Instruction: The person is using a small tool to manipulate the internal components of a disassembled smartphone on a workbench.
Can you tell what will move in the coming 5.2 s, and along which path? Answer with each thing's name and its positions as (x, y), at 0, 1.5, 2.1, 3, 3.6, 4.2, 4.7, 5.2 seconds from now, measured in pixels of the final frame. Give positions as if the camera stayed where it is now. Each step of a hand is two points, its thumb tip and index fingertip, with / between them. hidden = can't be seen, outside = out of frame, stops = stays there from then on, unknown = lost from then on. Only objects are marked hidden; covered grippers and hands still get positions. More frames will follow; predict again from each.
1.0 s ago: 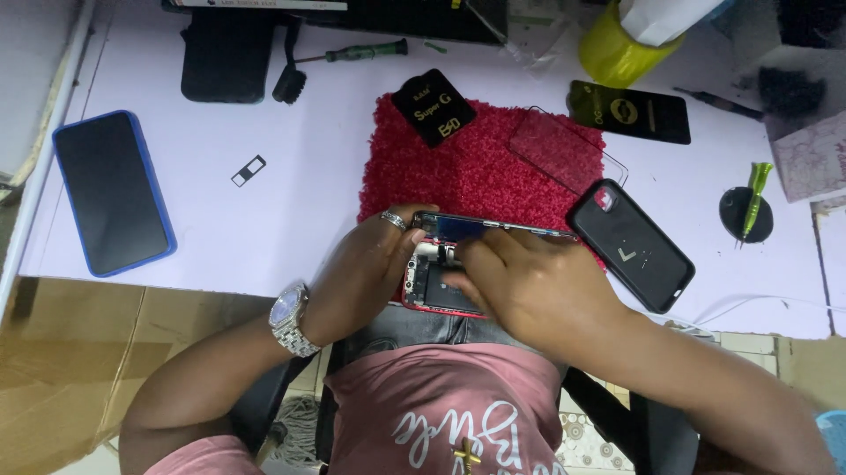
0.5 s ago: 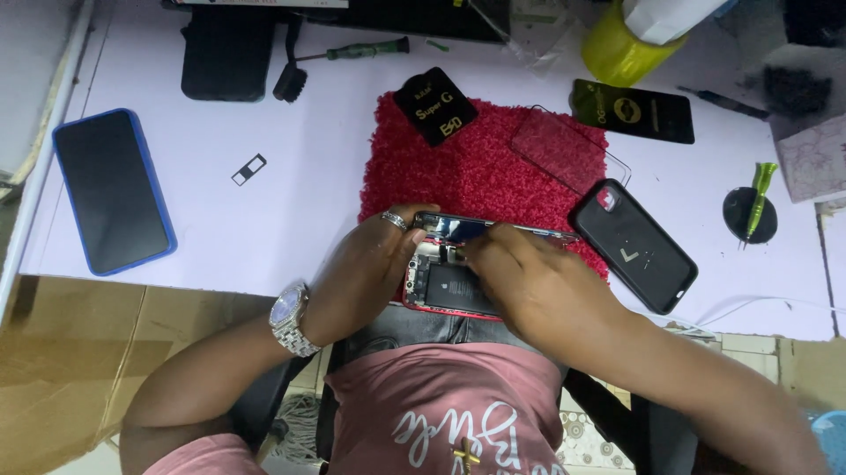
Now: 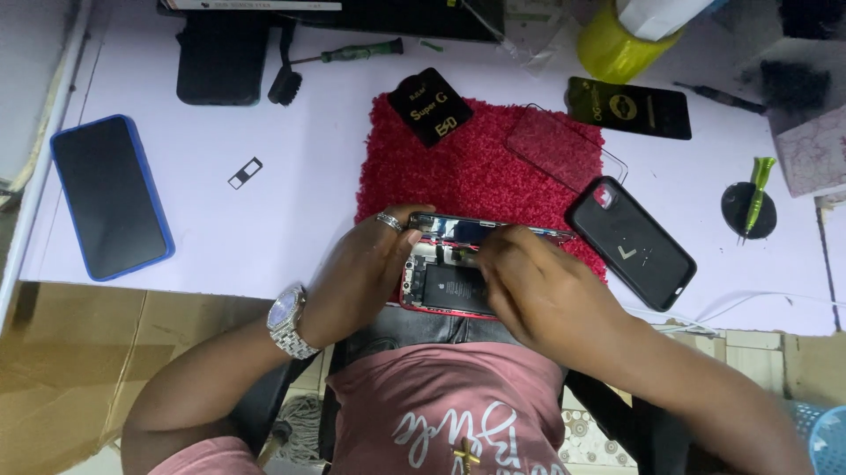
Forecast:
small yellow-green precision screwdriver: hidden hidden hidden hidden hidden (710, 236) (514, 300) (465, 270)
left hand: (414, 232)/(431, 212) (415, 230)/(412, 224) (416, 229)/(423, 211) (417, 229)/(426, 210) (418, 232)/(425, 210) (416, 230)/(423, 211) (413, 231)/(429, 212) (410, 239)/(435, 225)
right hand: (489, 270)/(490, 265) (691, 269)/(685, 255) (673, 255)/(681, 254) (673, 256)/(660, 241) (655, 249)/(664, 249) (695, 268)/(689, 212) (550, 328)/(523, 304) (497, 296)/(474, 264)

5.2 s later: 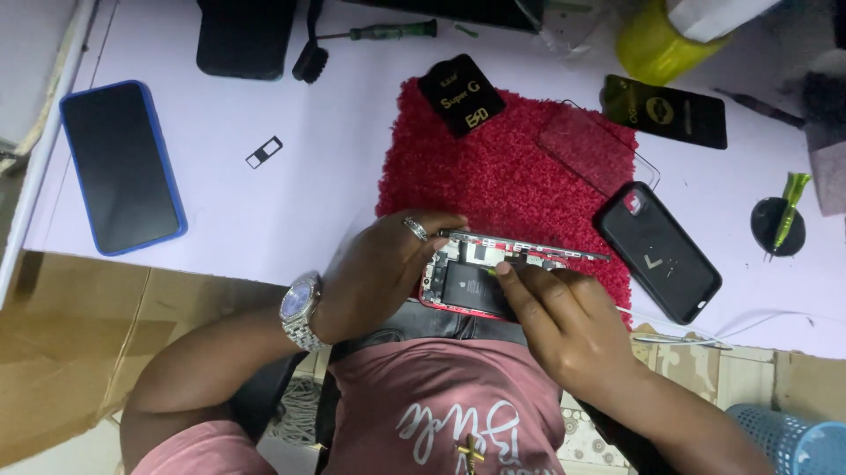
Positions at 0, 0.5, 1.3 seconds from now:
small yellow-green precision screwdriver: (494, 272) (538, 317) (506, 275)
right hand: (526, 302)/(504, 267) (523, 333)/(543, 319) (525, 292)/(523, 284)

